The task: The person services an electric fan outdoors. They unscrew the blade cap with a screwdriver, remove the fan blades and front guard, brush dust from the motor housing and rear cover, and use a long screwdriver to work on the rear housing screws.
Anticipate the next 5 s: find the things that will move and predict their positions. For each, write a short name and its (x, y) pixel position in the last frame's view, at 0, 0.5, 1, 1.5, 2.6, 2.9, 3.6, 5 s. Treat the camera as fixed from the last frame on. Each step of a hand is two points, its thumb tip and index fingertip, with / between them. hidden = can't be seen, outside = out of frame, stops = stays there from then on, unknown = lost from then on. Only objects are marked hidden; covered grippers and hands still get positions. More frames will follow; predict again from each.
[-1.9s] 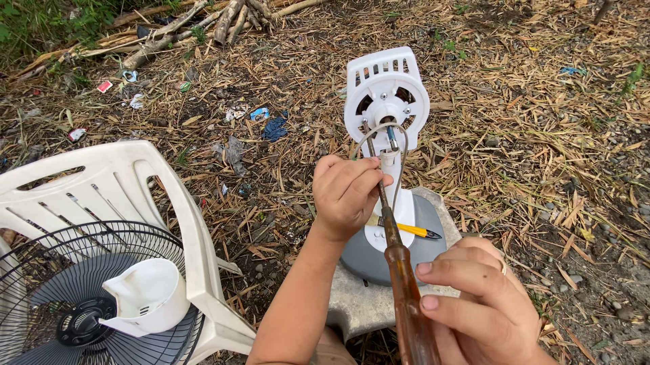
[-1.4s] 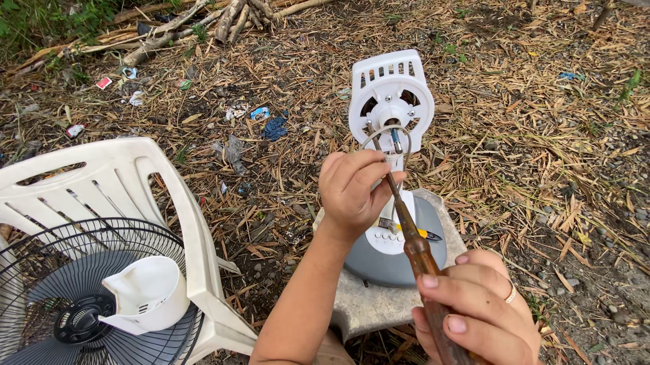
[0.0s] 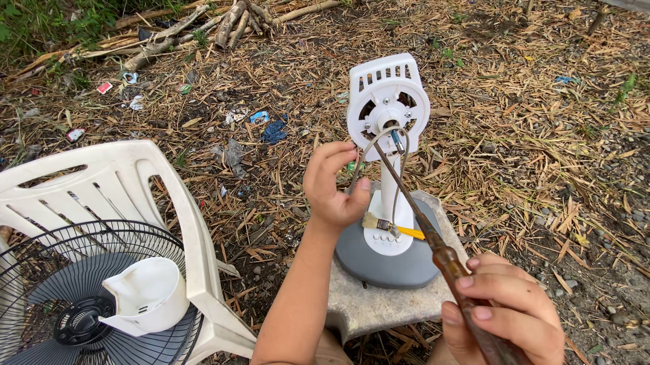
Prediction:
long screwdriver with brown handle: (439, 248) (504, 234) (479, 217) (484, 220) (488, 214) (485, 209) (474, 208) (484, 203)
left hand: (365, 173)/(352, 153) (354, 126)/(344, 112) (373, 115)/(379, 96) (368, 111)/(376, 97) (371, 115)/(378, 98) (372, 114)/(376, 98) (370, 115)/(371, 100) (367, 70)/(373, 58)
right hand: (440, 304)/(486, 305) (530, 296)/(581, 303) (487, 264)/(553, 268) (505, 269)/(567, 281) (513, 254)/(572, 271) (502, 245)/(576, 258) (479, 282)/(486, 249) (568, 314)/(576, 294)

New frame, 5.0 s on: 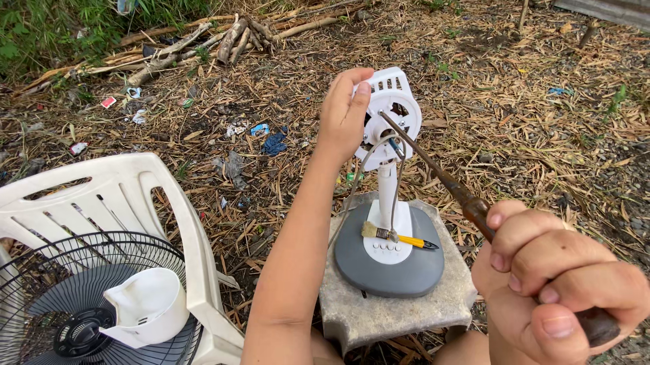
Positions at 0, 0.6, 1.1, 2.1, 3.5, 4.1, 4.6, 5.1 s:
long screwdriver with brown handle: (473, 208) (453, 204) (468, 208) (461, 200) (477, 209) (466, 223) (474, 218) (478, 212)
left hand: (363, 84)/(368, 74) (361, 91)/(363, 68) (429, 187)/(449, 199) (433, 180)/(446, 179) (432, 187)/(451, 155) (443, 189)/(458, 168) (445, 184)/(454, 198) (436, 180)/(459, 182)
right hand: (554, 312)/(563, 294) (498, 331)/(509, 315) (508, 311)/(579, 262) (492, 274)/(561, 261) (499, 265)/(570, 268) (473, 280)/(535, 259) (485, 268)/(516, 257) (499, 272)/(548, 265)

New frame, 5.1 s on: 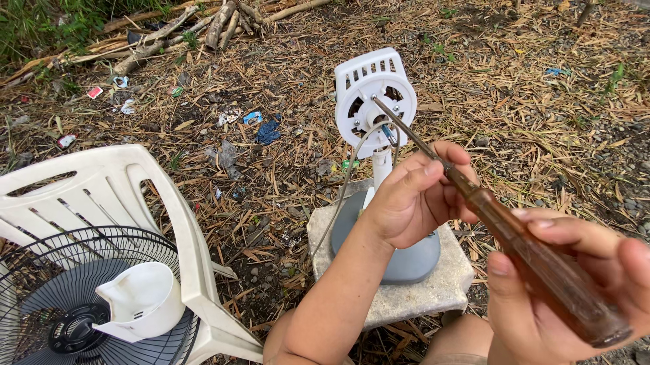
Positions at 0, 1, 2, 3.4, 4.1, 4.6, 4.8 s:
long screwdriver with brown handle: (475, 197) (484, 201) (560, 230) (516, 234) (420, 282) (272, 315) (257, 326)
small metal screw: hidden hidden hidden (328, 166) (273, 214) (143, 311) hidden
left hand: (433, 165)/(455, 166) (354, 136)/(355, 116) (357, 127)/(356, 117) (325, 177)/(322, 168) (273, 221)/(270, 213) (147, 317)/(144, 308) (165, 319)/(169, 309)
right hand: (496, 257)/(545, 248) (502, 243)/(568, 231) (539, 256)/(595, 240) (532, 251)/(555, 220) (425, 301)/(418, 277) (257, 331)/(265, 317) (234, 341)/(243, 331)

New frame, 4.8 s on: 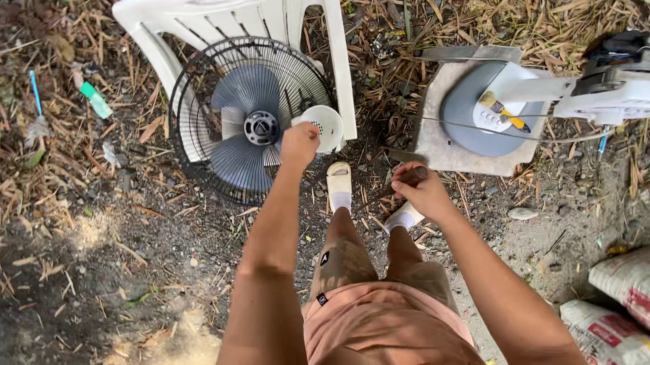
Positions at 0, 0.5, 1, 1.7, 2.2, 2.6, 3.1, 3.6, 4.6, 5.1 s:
long screwdriver with brown handle: (408, 179) (403, 182) (420, 188) (523, 236) (549, 219) (518, 204) (523, 201) (523, 200) (529, 203) (533, 200)
left hand: (319, 134)/(319, 126) (320, 137)/(327, 131) (318, 152)/(314, 146) (477, 177)/(465, 185) (522, 168)/(524, 165) (531, 139)/(522, 121) (543, 135)/(537, 104) (548, 135)/(543, 102) (556, 127)/(554, 119) (564, 134)/(552, 120)
right hand: (393, 183)/(395, 176) (390, 184)/(394, 179) (405, 192)/(410, 188) (540, 261)/(553, 254) (588, 298)/(592, 254) (517, 240)/(513, 227) (521, 236)/(512, 223) (523, 234)/(511, 222) (523, 236)/(522, 231) (524, 237)/(526, 224)

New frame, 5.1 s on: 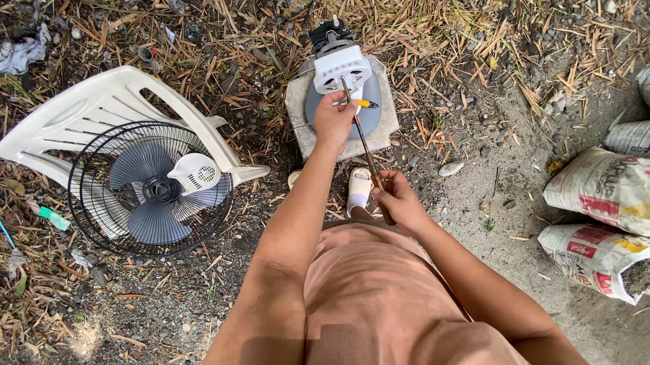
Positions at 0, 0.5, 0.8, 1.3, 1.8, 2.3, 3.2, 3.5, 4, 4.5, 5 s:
long screwdriver with brown handle: (369, 157) (368, 160) (369, 160) (368, 160) (366, 161) (369, 154) (417, 144) (419, 142) (415, 141) (414, 137) (417, 132)
left hand: (358, 98)/(349, 91) (360, 101)/(353, 93) (356, 101)/(346, 94) (357, 104)/(351, 95) (355, 106)/(357, 94) (346, 80)/(339, 78) (335, 66)/(336, 74) (330, 65)/(329, 70) (340, 73)/(328, 77) (340, 75)/(335, 80) (335, 66)/(336, 73)
right hand: (377, 190)/(379, 178) (376, 190)/(376, 183) (381, 187)/(374, 180) (376, 188)/(375, 181) (370, 191)/(372, 179) (376, 194)/(385, 181) (423, 181)/(432, 166) (424, 176)/(431, 162) (421, 175)/(429, 161) (419, 170)/(426, 155) (422, 165)/(430, 150)

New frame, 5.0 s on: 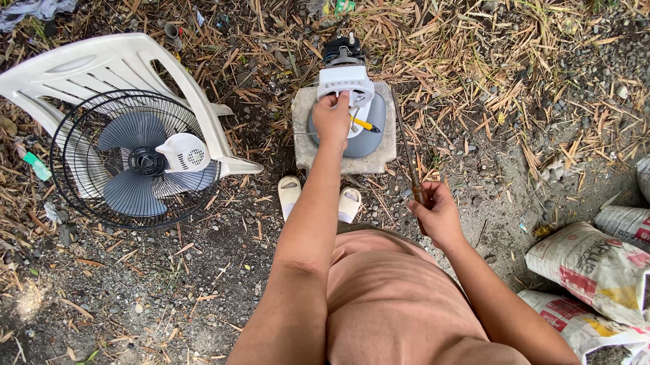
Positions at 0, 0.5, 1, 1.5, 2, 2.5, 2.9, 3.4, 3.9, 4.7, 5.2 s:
long screwdriver with brown handle: (411, 169) (412, 167) (414, 166) (418, 168) (416, 167) (419, 168) (421, 169) (419, 170) (420, 171) (379, 160) (310, 182)
left hand: (346, 87)/(346, 94) (339, 95)/(337, 101) (344, 94)/(336, 96) (343, 91)/(340, 97) (339, 92)/(337, 99) (346, 95)/(337, 98) (337, 91)/(339, 98) (342, 87)/(344, 96) (336, 88)/(336, 93) (292, 147)/(282, 141) (191, 181)/(183, 176)
right hand: (409, 202)/(420, 189) (408, 200)/(419, 186) (410, 199)/(421, 186) (414, 201)/(426, 188) (413, 199)/(423, 186) (415, 201)/(426, 188) (417, 202)/(427, 189) (415, 203)/(426, 189) (416, 204)/(427, 192) (386, 196)/(393, 181) (325, 216)/(330, 200)

